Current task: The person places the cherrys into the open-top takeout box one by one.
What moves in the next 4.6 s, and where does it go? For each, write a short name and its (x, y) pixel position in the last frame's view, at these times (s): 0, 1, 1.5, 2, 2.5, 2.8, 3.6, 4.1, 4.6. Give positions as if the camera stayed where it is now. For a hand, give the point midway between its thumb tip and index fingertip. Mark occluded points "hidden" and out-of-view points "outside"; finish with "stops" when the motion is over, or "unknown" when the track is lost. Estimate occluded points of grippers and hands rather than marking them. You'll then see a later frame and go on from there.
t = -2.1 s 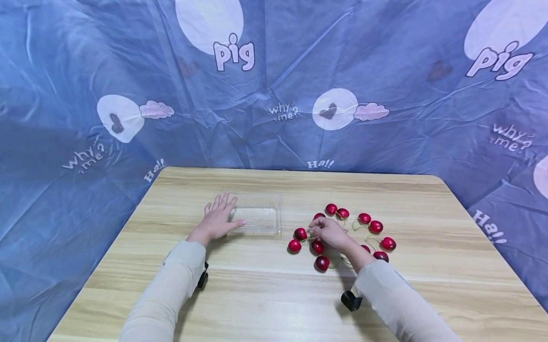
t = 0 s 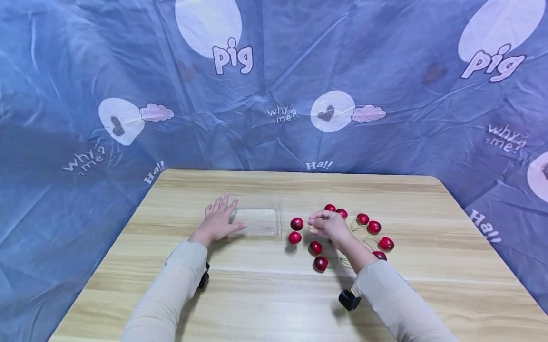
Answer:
pair of red cherries with green stems: (296, 231) (288, 224) (284, 221) (279, 218) (275, 215) (272, 215) (264, 218) stops
right hand: (315, 222) (309, 217) (306, 215) (301, 213) (296, 211) (292, 210) (283, 212) (281, 211) (276, 210)

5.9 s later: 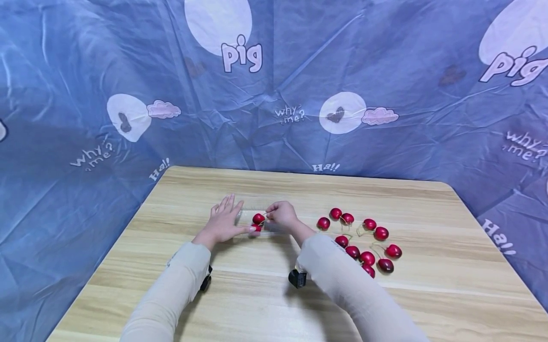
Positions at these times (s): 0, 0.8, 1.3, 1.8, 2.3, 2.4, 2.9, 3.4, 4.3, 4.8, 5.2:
pair of red cherries with green stems: (258, 223) (245, 222) stops
right hand: (270, 217) (262, 221) (261, 220) (264, 216) (268, 213) (269, 213) (275, 216) (288, 219) (313, 221) (325, 227) (334, 233)

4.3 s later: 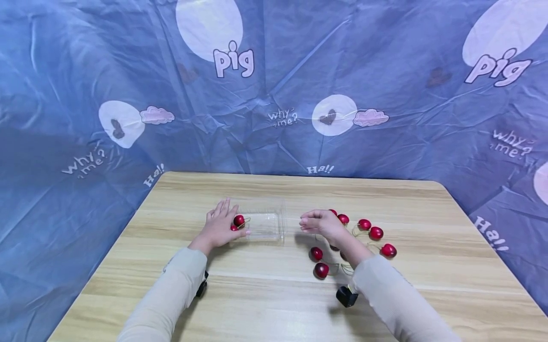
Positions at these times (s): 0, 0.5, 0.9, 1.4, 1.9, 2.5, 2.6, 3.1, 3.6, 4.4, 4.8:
right hand: (308, 222) (319, 227) (329, 234) (337, 242) (337, 249) (335, 255) (334, 257) (333, 262) (332, 268) (335, 266) (334, 260)

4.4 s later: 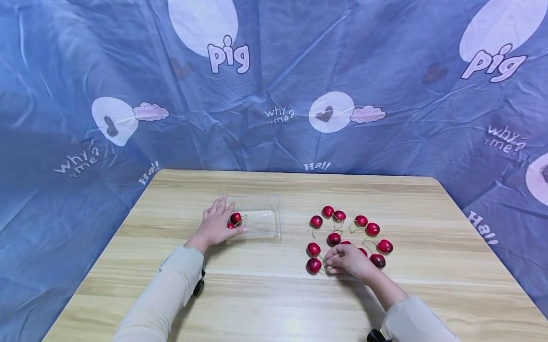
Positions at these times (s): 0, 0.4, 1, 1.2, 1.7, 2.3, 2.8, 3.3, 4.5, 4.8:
pair of red cherries with green stems: (313, 257) (312, 255) (310, 244) (305, 239) (294, 229) (282, 221) (273, 216) (267, 214) (252, 217) (249, 218)
right hand: (333, 263) (332, 258) (330, 246) (327, 242) (316, 231) (304, 224) (293, 219) (286, 216) (266, 216) (263, 216)

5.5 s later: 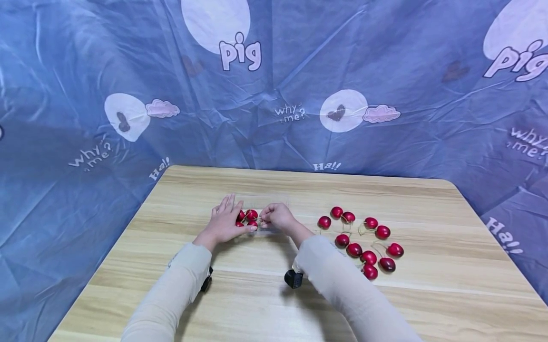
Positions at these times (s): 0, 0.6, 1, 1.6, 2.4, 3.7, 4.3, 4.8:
right hand: (266, 219) (267, 220) (271, 219) (276, 217) (295, 215) (321, 220) (328, 229) (327, 234)

